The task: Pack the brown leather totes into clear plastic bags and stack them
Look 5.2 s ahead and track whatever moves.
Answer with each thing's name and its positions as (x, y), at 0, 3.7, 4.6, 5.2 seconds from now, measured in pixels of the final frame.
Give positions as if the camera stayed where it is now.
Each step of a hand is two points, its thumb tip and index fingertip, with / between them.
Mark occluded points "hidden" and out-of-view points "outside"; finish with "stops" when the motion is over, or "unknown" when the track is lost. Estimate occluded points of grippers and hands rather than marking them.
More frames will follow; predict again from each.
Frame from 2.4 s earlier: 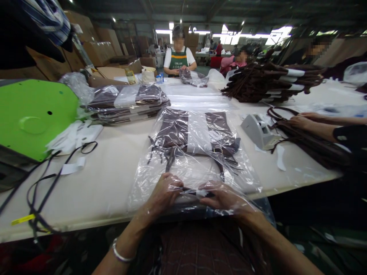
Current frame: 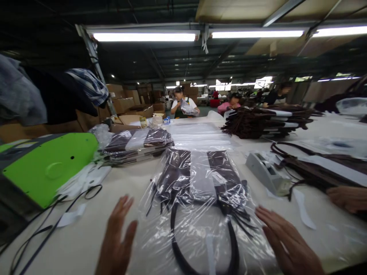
white barcode sticker: hidden hidden (272, 187) (258, 195)
white barcode sticker: hidden hidden (289, 166) (279, 201)
left hand: (147, 210)/(146, 191) (270, 195)/(272, 196) (271, 195)/(270, 197) (244, 195)/(250, 199)
right hand: (250, 219)/(243, 200) (293, 186)/(296, 181) (277, 169)/(283, 170) (286, 198)/(280, 203)

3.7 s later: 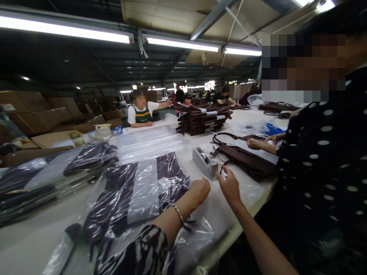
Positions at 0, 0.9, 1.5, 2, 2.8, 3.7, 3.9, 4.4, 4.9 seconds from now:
white barcode sticker: hidden (207, 178) (183, 196) (172, 241) (144, 239) (129, 258) (123, 259) (124, 251) (121, 258)
white barcode sticker: hidden (213, 157) (205, 193) (205, 189) (204, 194) stops
left hand: (204, 187)/(207, 186) (207, 185)/(207, 187) (172, 201)/(176, 203) (160, 243)/(167, 244) (133, 265)/(142, 253) (129, 257)/(134, 253) (124, 252)/(128, 251) (126, 248)/(128, 259) (115, 257)/(119, 255)
right hand: (217, 173)/(221, 167) (209, 160)/(214, 159) (211, 186)/(210, 191) (210, 182)/(212, 179) (199, 172)/(208, 168) (129, 231)/(138, 227) (128, 247)/(130, 238) (125, 252)/(128, 252) (119, 254)/(129, 257)

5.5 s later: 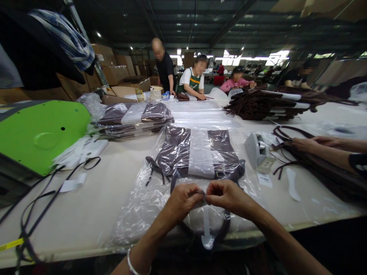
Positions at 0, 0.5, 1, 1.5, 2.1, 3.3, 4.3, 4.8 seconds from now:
white barcode sticker: (204, 197) (201, 191) (197, 191) (198, 192) (193, 185) (174, 176) (181, 136) (184, 137)
left hand: (202, 194)/(204, 198) (200, 187)/(198, 195) (199, 196)/(194, 202) (197, 196)/(194, 199) (196, 190)/(187, 194) (169, 178)/(167, 184) unknown
right hand: (208, 200)/(210, 202) (202, 192)/(204, 194) (195, 198)/(195, 191) (197, 199)/(195, 189) (194, 183)/(194, 180) (174, 169)/(174, 165) (178, 132)/(181, 134) (181, 135)/(183, 137)

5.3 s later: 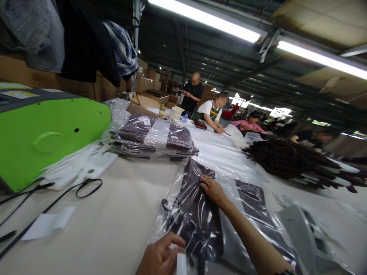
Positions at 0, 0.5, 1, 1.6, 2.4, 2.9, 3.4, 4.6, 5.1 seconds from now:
brown leather tote in clear plastic bag: (231, 225) (231, 225) (231, 225) (231, 225) (231, 225) (231, 225) (231, 225) (220, 235) (225, 236)
white sticker backing paper: (181, 264) (160, 256) outside outside outside outside hidden hidden hidden
left hand: (179, 242)/(182, 247) (168, 266)/(178, 248) outside outside outside outside outside/(183, 251) (198, 173)/(191, 163) (201, 176)/(195, 165)
right hand: (202, 181)/(200, 177) (200, 258)/(196, 252) outside outside outside outside outside/(321, 266) (244, 186)/(248, 184) (248, 188)/(250, 185)

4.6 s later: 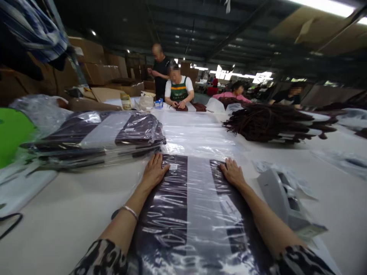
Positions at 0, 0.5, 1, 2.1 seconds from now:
brown leather tote in clear plastic bag: (200, 218) (202, 218) (201, 221) (198, 225)
left hand: (167, 163)/(160, 154) (168, 166)/(162, 155) (151, 251)/(148, 218) (121, 263)/(112, 253)
right hand: (220, 163)/(225, 158) (221, 165)/(226, 160) (228, 259)/(226, 223) (209, 222)/(214, 199)

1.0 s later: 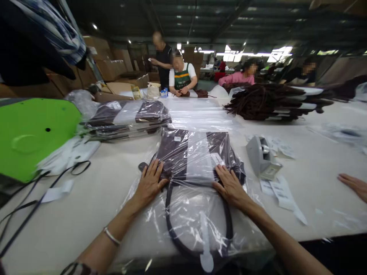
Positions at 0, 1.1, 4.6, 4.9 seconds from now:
left hand: (165, 180)/(162, 164) (149, 180)/(144, 177) (161, 192)/(157, 192) (152, 196)/(148, 200)
right hand: (213, 183)/(215, 169) (201, 165)/(207, 156) (272, 217)/(273, 190) unknown

